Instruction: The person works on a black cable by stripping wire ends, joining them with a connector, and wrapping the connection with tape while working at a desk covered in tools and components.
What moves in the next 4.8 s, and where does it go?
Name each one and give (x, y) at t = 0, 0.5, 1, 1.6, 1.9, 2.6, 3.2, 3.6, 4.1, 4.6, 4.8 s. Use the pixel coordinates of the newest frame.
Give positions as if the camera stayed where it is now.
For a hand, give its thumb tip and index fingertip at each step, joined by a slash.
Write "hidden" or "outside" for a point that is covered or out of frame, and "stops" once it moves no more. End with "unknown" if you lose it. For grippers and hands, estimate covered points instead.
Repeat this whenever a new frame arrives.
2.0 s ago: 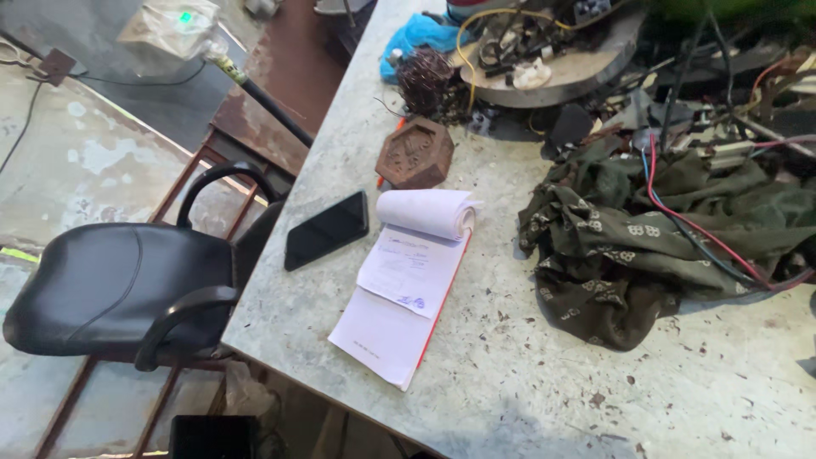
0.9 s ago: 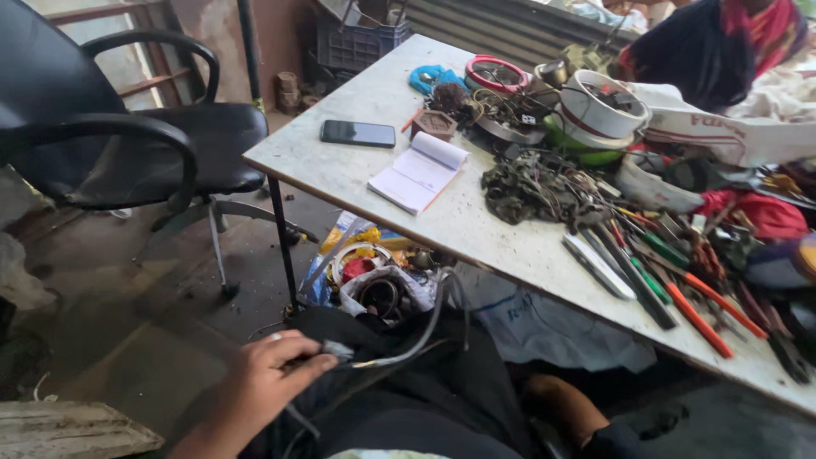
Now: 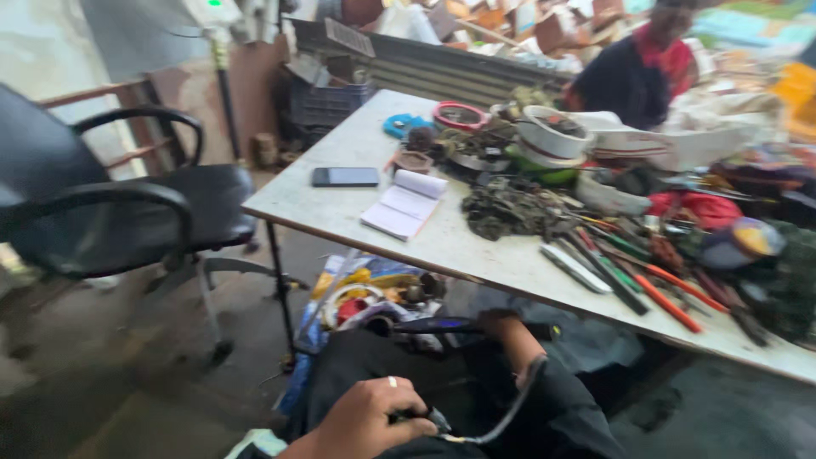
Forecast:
grey and black cable with connector: (437, 422) (467, 402) (495, 401) (533, 392) (546, 366) (537, 348) (538, 363) (537, 357) (547, 354) (540, 366) (545, 364)
black racket-shaped device with blue centre: (465, 326) (485, 339) (469, 323) (540, 297) stops
left hand: (431, 433)/(418, 416) (460, 409)/(449, 398) (484, 409)/(473, 395) (525, 399)/(517, 382) (543, 365)/(533, 355) (537, 348)/(532, 329) (544, 372)/(544, 330) (547, 372)/(556, 333) (549, 376)/(561, 331) (549, 380)/(557, 343) (549, 370)/(544, 353)
right hand: (479, 332)/(477, 325) (506, 344)/(511, 343) (512, 349)/(521, 334) (609, 398)/(585, 354) (634, 413)/(623, 357) (540, 373)/(538, 346) (544, 375)/(547, 353) (537, 358)/(540, 352) (550, 361)/(549, 349) (535, 363)/(546, 364) (555, 367)/(554, 360)

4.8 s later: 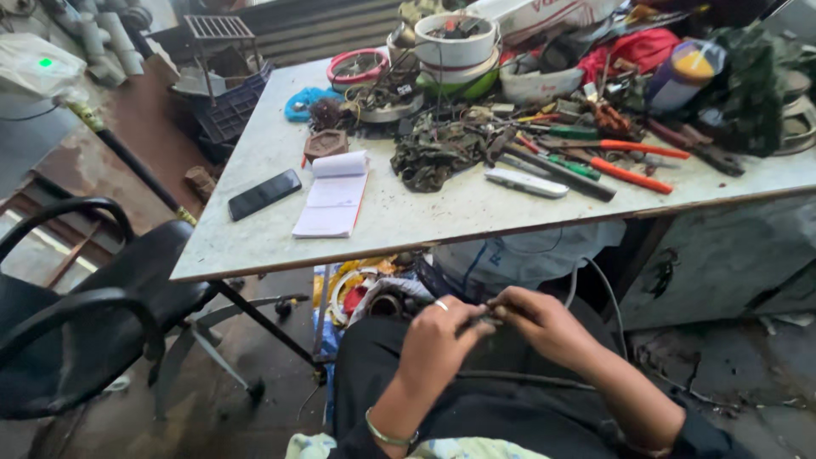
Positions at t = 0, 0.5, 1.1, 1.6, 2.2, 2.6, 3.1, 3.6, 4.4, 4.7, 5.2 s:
grey and black cable with connector: (486, 317) (464, 300) (468, 294) (453, 304) (472, 290) (463, 300) (466, 318) (475, 330) (501, 363) (464, 305) (453, 299)
dark strip of tape: hidden hidden hidden hidden hidden hidden hidden (490, 319) (513, 318) (485, 304) (478, 331)
left hand: (488, 326)/(478, 310) (466, 302)/(460, 298) (455, 295)/(463, 284) (451, 316)/(451, 299) (470, 295)/(469, 278) (466, 304)/(462, 299) (469, 321)/(464, 317) (460, 319)/(466, 308) (497, 375)/(498, 360) (466, 315)/(461, 306) (450, 306)/(454, 296)
right hand: (498, 314)/(496, 306) (471, 330)/(463, 312) (473, 323)/(475, 320) (462, 339)/(451, 320) (477, 306)/(470, 298) (466, 339)/(471, 335) (470, 367)/(486, 367) (495, 323)/(487, 315) (509, 269)/(501, 269) (497, 313)/(491, 315) (513, 365)/(506, 349)

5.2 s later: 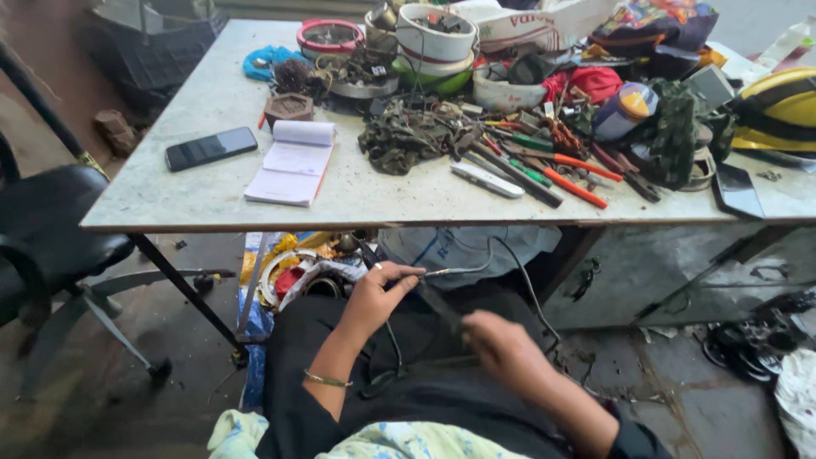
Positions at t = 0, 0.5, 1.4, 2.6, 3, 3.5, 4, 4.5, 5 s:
grey and black cable with connector: (421, 274) (467, 283) (456, 307) (449, 303) (448, 300) (449, 293) (439, 296) (439, 301) (422, 276)
dark strip of tape: (441, 307) (462, 293) (460, 311) (453, 309) (451, 304) (458, 299) (443, 299) (453, 310) (423, 277)
left hand: (417, 281)/(421, 272) (466, 312)/(462, 274) (448, 322)/(444, 301) (445, 316)/(447, 291) (442, 310)/(441, 286) (435, 306)/(442, 287) (433, 306)/(430, 287) (432, 314)/(432, 291) (418, 283)/(416, 273)
right hand: (469, 342)/(466, 325) (475, 291)/(470, 281) (460, 332)/(450, 296) (464, 322)/(461, 303) (466, 313)/(461, 299) (461, 313)/(456, 279) (450, 306)/(446, 290) (445, 321)/(440, 289) (432, 355)/(423, 332)

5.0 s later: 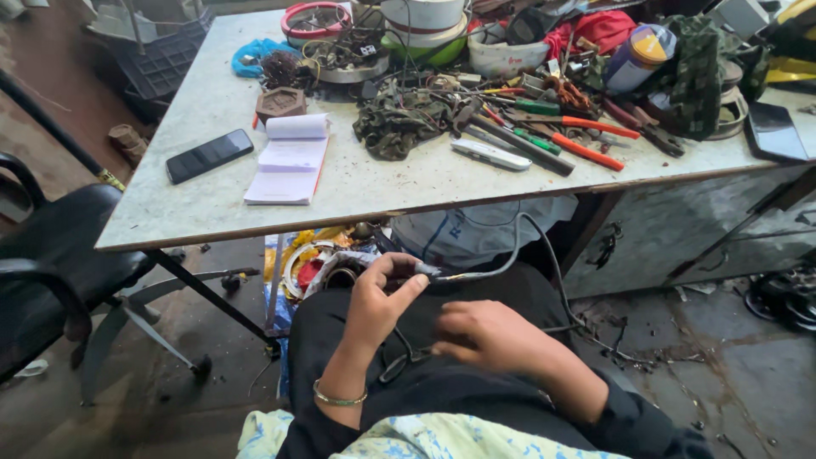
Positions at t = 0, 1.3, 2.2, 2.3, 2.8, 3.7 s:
grey and black cable with connector: (428, 272) (432, 277) (445, 286) (448, 289) (451, 292) (443, 294)
dark strip of tape: (430, 273) (445, 284) (447, 292) (452, 291) (450, 296) hidden
left hand: (425, 280)/(422, 269) (429, 283)/(426, 275) (434, 289)/(446, 273) (438, 301)/(452, 278) (450, 316)/(453, 288) (456, 309)/(443, 290)
right hand: (448, 350)/(437, 327) (458, 296)/(443, 279) (458, 309)/(456, 287) (460, 309)/(460, 289) (465, 306)/(463, 295) (480, 312)/(448, 285)

